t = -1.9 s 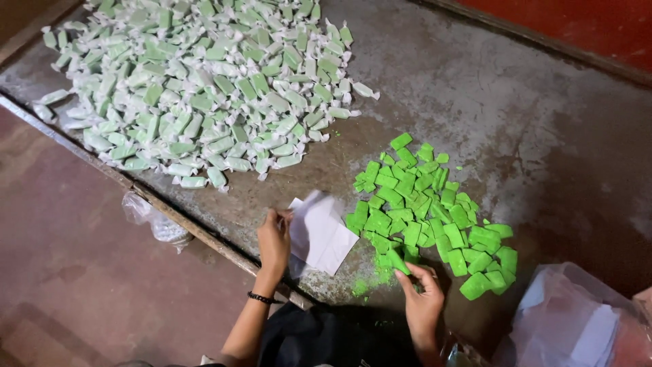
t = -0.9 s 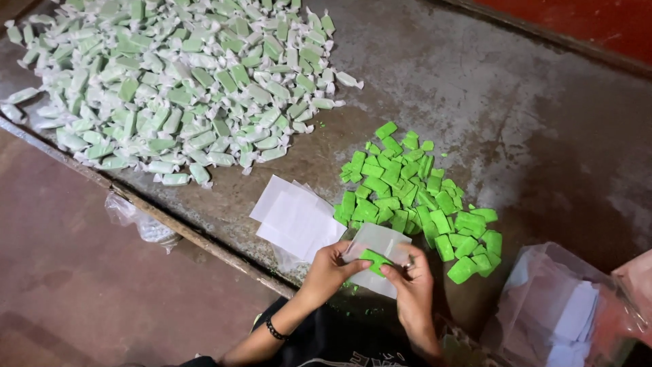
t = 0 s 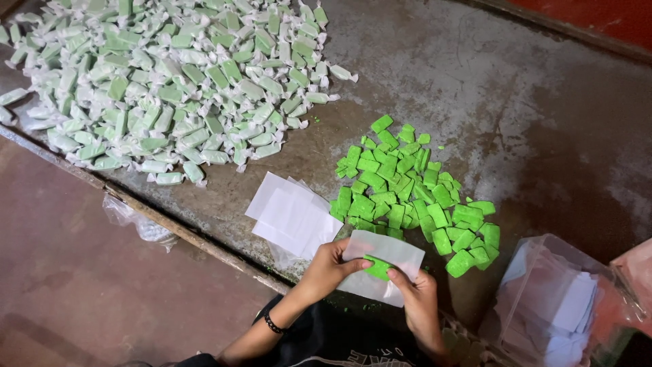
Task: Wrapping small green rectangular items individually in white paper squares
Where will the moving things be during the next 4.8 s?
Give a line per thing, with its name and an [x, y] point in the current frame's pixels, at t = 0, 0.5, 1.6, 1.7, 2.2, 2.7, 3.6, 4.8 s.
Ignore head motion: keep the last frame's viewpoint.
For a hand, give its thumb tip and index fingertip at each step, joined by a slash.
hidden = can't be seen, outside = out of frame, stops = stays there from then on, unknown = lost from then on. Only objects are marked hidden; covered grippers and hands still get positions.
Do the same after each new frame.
green rectangular candy: [378, 268] [378, 269] [375, 272] [379, 271] [374, 282] [384, 279] hidden hidden
white paper square: [381, 265] [378, 266] [378, 266] [380, 264] [372, 282] [384, 279] hidden hidden
green rectangular candy: hidden hidden hidden hidden [420, 274] [420, 274] [408, 254] [383, 267]
white paper square: hidden hidden hidden hidden [296, 218] [296, 218] [296, 218] [296, 197]
left hand: [372, 265]/[376, 250] [371, 271]/[373, 248] [373, 267]/[370, 262] [376, 271]/[369, 246] [375, 298]/[376, 282] [372, 290]/[379, 271] [271, 199]/[252, 192] [281, 209]/[285, 206]
right hand: [389, 272]/[390, 257] [389, 273]/[391, 262] [382, 288]/[424, 240] [380, 279]/[417, 236] [386, 289]/[390, 281] [401, 276]/[402, 273] [397, 251]/[408, 243] [388, 275]/[393, 270]

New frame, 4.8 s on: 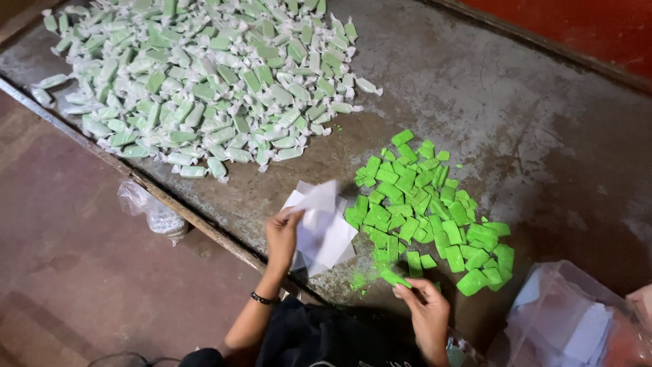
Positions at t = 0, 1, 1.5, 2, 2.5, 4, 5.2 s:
green rectangular candy: [394, 278] [389, 282] [391, 282] [386, 284] [397, 284] [395, 296] [432, 337]
white paper square: [317, 201] [385, 273] [397, 278] [391, 279] [402, 274] [399, 287] [441, 327]
left hand: [299, 211]/[303, 209] [382, 282]/[384, 260] [385, 274]/[389, 266] [381, 275]/[383, 263] [391, 283]/[385, 283] [368, 286]/[370, 271] [332, 263]/[326, 266]
right hand: [399, 287]/[404, 282] [394, 286]/[400, 282] [403, 286]/[405, 280] [393, 291]/[393, 278] [404, 290]/[398, 282] [411, 299]/[429, 255] [446, 348]/[459, 322]

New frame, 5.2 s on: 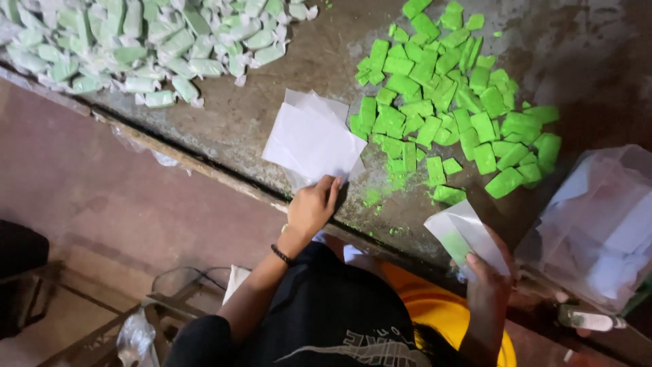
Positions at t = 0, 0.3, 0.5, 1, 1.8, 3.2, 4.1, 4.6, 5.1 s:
green rectangular candy: [455, 246] [444, 249] [449, 246] [421, 227] [425, 204] [418, 198] hidden hidden hidden
white paper square: [466, 236] [452, 239] [457, 236] [424, 218] [431, 205] [418, 198] hidden hidden hidden
green rectangular candy: [436, 170] [436, 170] [436, 170] [436, 170] [436, 170] [436, 170] [437, 173] [403, 183] [408, 195]
white paper square: hidden hidden hidden hidden [307, 149] [307, 149] [317, 144] [404, 180] [401, 191]
left hand: [339, 183]/[332, 186] [335, 183]/[331, 188] [329, 183]/[329, 183] [322, 189]/[322, 172] [405, 217]/[407, 212] [404, 201]/[398, 189] [287, 137]/[274, 137] [388, 189]/[387, 174] [397, 190]/[389, 165]
right hand: [470, 256]/[485, 228] [459, 256]/[471, 232] [462, 254]/[474, 229] [433, 238]/[449, 200] [417, 209]/[421, 199] [441, 199]/[450, 198] [429, 187]/[440, 172] [414, 191]/[415, 185] [414, 202]/[422, 181]

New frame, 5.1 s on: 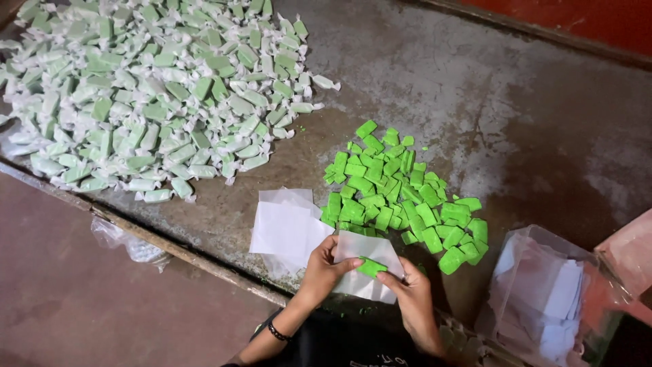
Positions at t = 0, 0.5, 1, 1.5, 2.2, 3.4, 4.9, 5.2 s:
green rectangular candy: [372, 267] [384, 267] [368, 267] [362, 279] [372, 274] hidden hidden hidden
white paper square: [367, 265] [384, 262] [369, 258] [370, 279] [371, 274] hidden hidden hidden
green rectangular candy: hidden hidden hidden [416, 271] [416, 271] [409, 265] [369, 270] [373, 268]
white paper square: [288, 228] [288, 228] [288, 228] [288, 228] [288, 228] [298, 227] [373, 268] [377, 264]
left hand: [362, 262]/[354, 243] [339, 259]/[335, 224] [364, 264]/[356, 245] [368, 292]/[368, 282] [357, 278]/[359, 280] [280, 229]/[268, 224] [352, 270]/[355, 265] [348, 282]/[354, 249]
right hand: [379, 275]/[384, 257] [395, 275]/[396, 267] [397, 274]/[398, 242] [373, 285]/[376, 279] [388, 272]/[392, 271] [418, 271]/[417, 264] [380, 279]/[383, 261] [383, 275]/[381, 259]

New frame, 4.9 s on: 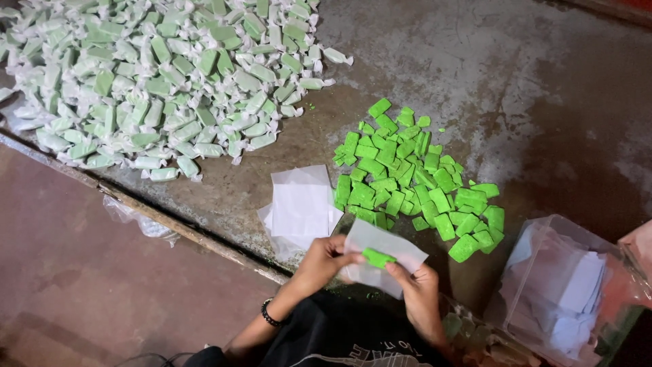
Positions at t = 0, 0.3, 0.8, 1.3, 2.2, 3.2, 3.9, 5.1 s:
green rectangular candy: [378, 258] [382, 256] [374, 268] [379, 266] [381, 276] hidden hidden hidden
white paper square: [382, 256] [386, 252] [378, 254] [380, 268] [381, 275] hidden hidden hidden
green rectangular candy: hidden hidden [382, 226] [382, 226] [382, 226] [377, 241] [378, 250] [385, 264]
white paper square: [302, 204] [302, 204] [302, 204] [302, 204] [302, 204] [358, 233] [379, 247] [395, 257]
left hand: [360, 258]/[364, 252] [356, 271]/[364, 237] [375, 261]/[364, 236] [371, 276]/[371, 268] [367, 287]/[364, 281] [348, 223]/[350, 221] [379, 256]/[380, 241] [383, 278]/[390, 258]
right hand: [388, 267]/[392, 249] [392, 263]/[390, 246] [385, 266]/[413, 228] [386, 278]/[390, 269] [392, 259]/[394, 258] [388, 255]/[408, 227] [395, 260]/[414, 233] [395, 267]/[391, 255]

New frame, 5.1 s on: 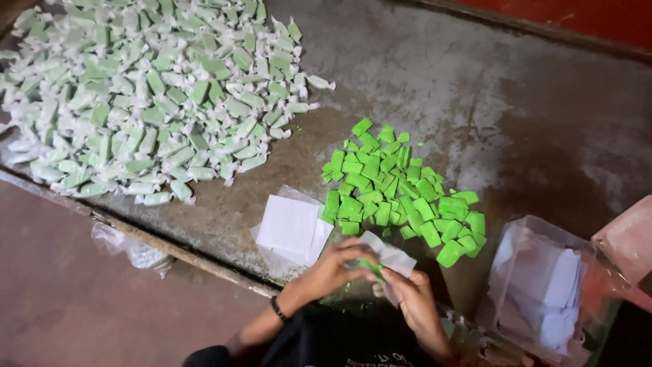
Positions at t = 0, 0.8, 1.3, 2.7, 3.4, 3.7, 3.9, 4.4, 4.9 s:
green rectangular candy: [373, 268] [383, 267] [378, 281] hidden hidden hidden hidden hidden hidden
white paper square: [383, 263] [386, 258] [379, 280] hidden hidden hidden hidden hidden hidden
green rectangular candy: hidden hidden hidden hidden [401, 248] [400, 250] [390, 254] [369, 255] [372, 258]
white paper square: [291, 226] [291, 226] [291, 226] [291, 226] [290, 222] [289, 218] [285, 207] [369, 246] [367, 252]
left hand: [372, 281]/[377, 260] [354, 250]/[345, 216] [370, 279]/[376, 273] [287, 215]/[272, 189] [259, 214]/[259, 208] [263, 213]/[263, 213] [270, 224]/[270, 214] [364, 260]/[360, 241] [364, 260]/[356, 242]
right hand: [384, 273]/[380, 262] [391, 275]/[410, 244] [389, 282]/[388, 279] [404, 253]/[404, 251] [404, 262]/[411, 248] [402, 263]/[411, 249] [397, 265]/[402, 254] [383, 263]/[385, 255] [386, 264]/[403, 237]

